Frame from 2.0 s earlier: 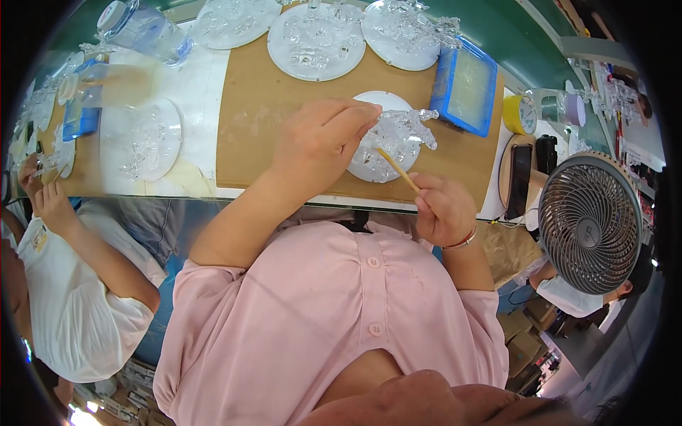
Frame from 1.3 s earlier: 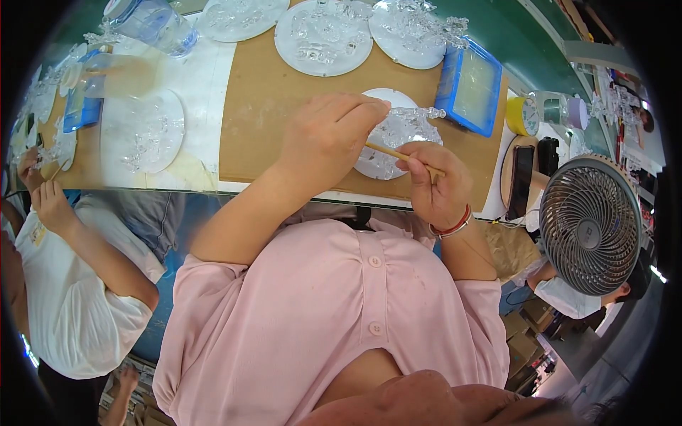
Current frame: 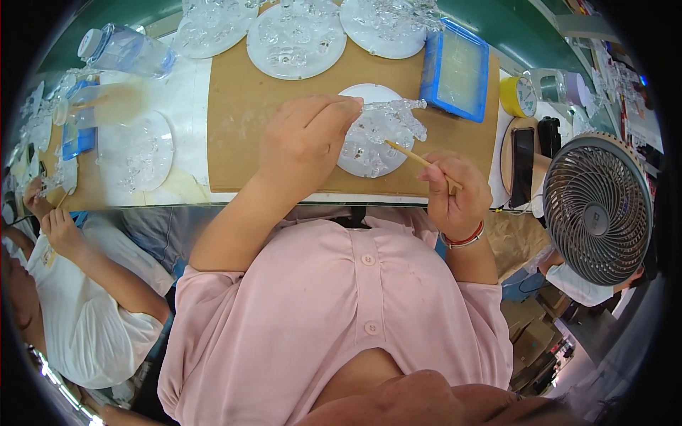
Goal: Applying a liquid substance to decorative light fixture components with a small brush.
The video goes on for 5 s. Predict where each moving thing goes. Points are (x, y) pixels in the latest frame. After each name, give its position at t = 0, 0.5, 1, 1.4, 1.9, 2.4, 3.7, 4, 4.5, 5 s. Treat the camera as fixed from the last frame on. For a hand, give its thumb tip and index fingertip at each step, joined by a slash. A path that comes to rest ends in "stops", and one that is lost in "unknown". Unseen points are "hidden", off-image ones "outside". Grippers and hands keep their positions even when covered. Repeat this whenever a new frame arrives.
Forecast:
small wooden-handled brush: (422, 162) (438, 154) (507, 141) (493, 118) (504, 133) (441, 172) (449, 144) (455, 147) (455, 154) (446, 168)
left hand: (347, 116)/(357, 107) (346, 114)/(353, 105) (347, 114)/(354, 102) (350, 113)/(357, 100) (354, 111)/(359, 100) (354, 110)/(359, 99) (352, 111)/(361, 101) (352, 111)/(357, 99) (344, 109)/(350, 97) (339, 108)/(338, 95)
right hand: (429, 163)/(434, 162) (448, 158)/(450, 155) (545, 158)/(538, 147) (514, 121)/(512, 118) (530, 142)/(528, 139) (453, 178)/(458, 177) (456, 146)/(456, 142) (467, 152)/(467, 145) (465, 161)/(467, 155) (456, 177)/(462, 173)

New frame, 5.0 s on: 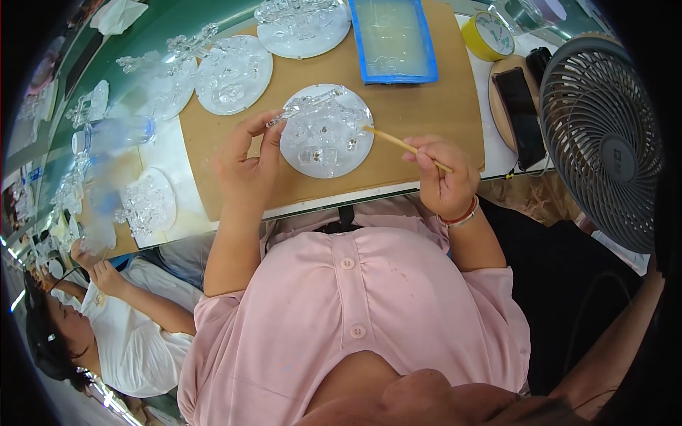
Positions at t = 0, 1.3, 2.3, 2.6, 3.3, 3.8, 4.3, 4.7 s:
small wooden-handled brush: (407, 147) (436, 157) (453, 102) (415, 147) (423, 143) (407, 155) (398, 152) (405, 159)
left hand: (279, 124)/(272, 113) (282, 137)/(271, 133) (289, 151)/(277, 146) (288, 149)/(275, 142) (278, 148)/(266, 138) outside outside outside
right hand: (423, 153)/(426, 147) (453, 169)/(455, 159) (484, 107)/(485, 101) (441, 146)/(442, 141) (442, 142)/(444, 139) (426, 147)/(430, 147) (408, 152)/(414, 153) (417, 163)/(422, 161)

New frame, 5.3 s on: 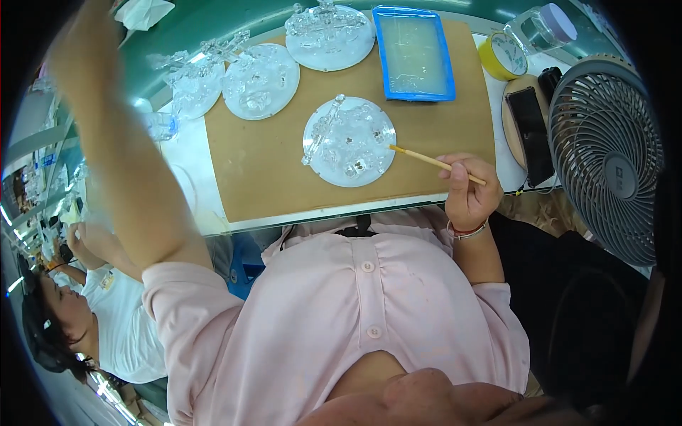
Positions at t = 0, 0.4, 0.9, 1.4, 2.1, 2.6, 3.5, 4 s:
small wooden-handled brush: (436, 163) (427, 170) (418, 185) (450, 179) (426, 129) (427, 144) (452, 85) (471, 101)
white disc fixture with clear crystal ornament: (200, 125) (216, 164) (221, 157) stops
right hand: (457, 163)/(459, 162) (442, 166)/(448, 167) (430, 184)/(434, 184) (471, 178)/(471, 176) (438, 129)/(440, 123) (433, 141)/(441, 137) (463, 76)/(471, 78) (482, 98)/(489, 99)

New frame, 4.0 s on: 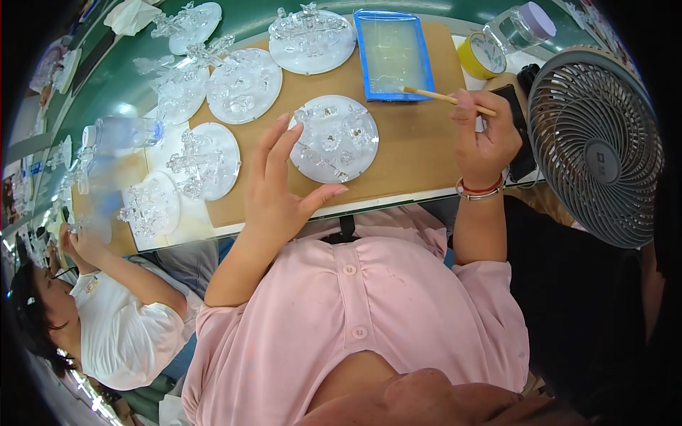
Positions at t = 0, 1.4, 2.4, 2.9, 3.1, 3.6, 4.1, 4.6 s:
small wooden-handled brush: (450, 100) (409, 158) (401, 162) (437, 158) (423, 157) (414, 152) (431, 141) (425, 146)
left hand: (341, 188)/(301, 125) (343, 182)/(309, 132) (291, 165)/(284, 147) (312, 172)/(302, 162) (312, 176)/(303, 165) stops
right hand: (460, 96)/(468, 97) (420, 150)/(425, 151) (406, 157)/(411, 158) (463, 161)/(462, 159) (441, 161)/(442, 155) (431, 156)/(431, 154) (458, 142)/(455, 139) (449, 139)/(445, 140)

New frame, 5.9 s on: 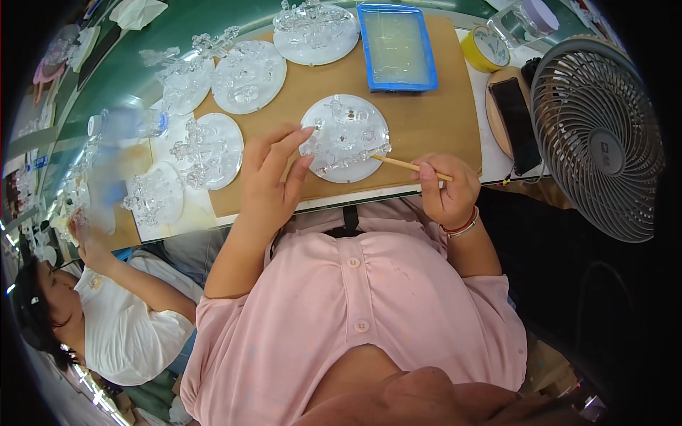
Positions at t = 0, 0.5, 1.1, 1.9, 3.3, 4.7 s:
small wooden-handled brush: (412, 167) (426, 159) (462, 90) (437, 131) (412, 170) (428, 165)
left hand: (314, 157)/(307, 133) (316, 166)/(315, 146) (330, 170)/(319, 156) (333, 170)/(325, 157) (345, 172)/(334, 159) (358, 166)/(345, 155)
right hand: (423, 164)/(428, 162) (438, 156)/(439, 157) (484, 88)/(483, 85) (457, 123)/(455, 121) (428, 160)/(428, 162) (446, 160)/(444, 158)

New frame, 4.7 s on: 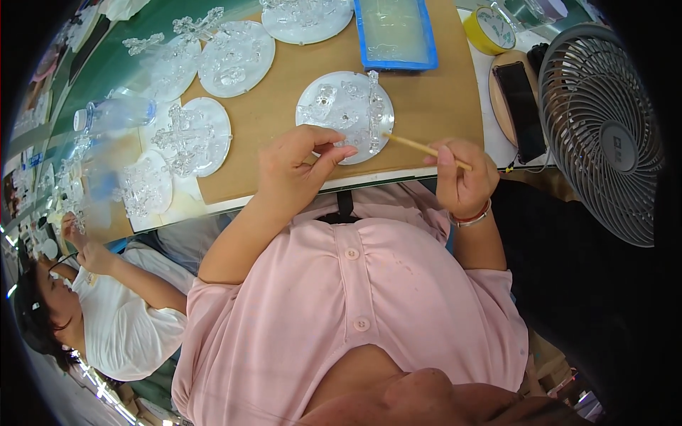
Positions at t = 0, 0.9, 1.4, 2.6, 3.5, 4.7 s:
small wooden-handled brush: (427, 150) (410, 174) (413, 160) (457, 122) (467, 122) (451, 58)
white disc fixture with clear crystal ornament: (345, 117) (348, 114) (347, 115) outside outside outside
white disc fixture with clear crystal ornament: (197, 136) (197, 136) (197, 136) (197, 136) (197, 136) (316, 106)
right hand: (446, 144)/(444, 143) (423, 168)/(423, 169) (432, 155)/(430, 156) (498, 188)/(498, 159) (507, 172)/(506, 148) (467, 51)/(473, 56)

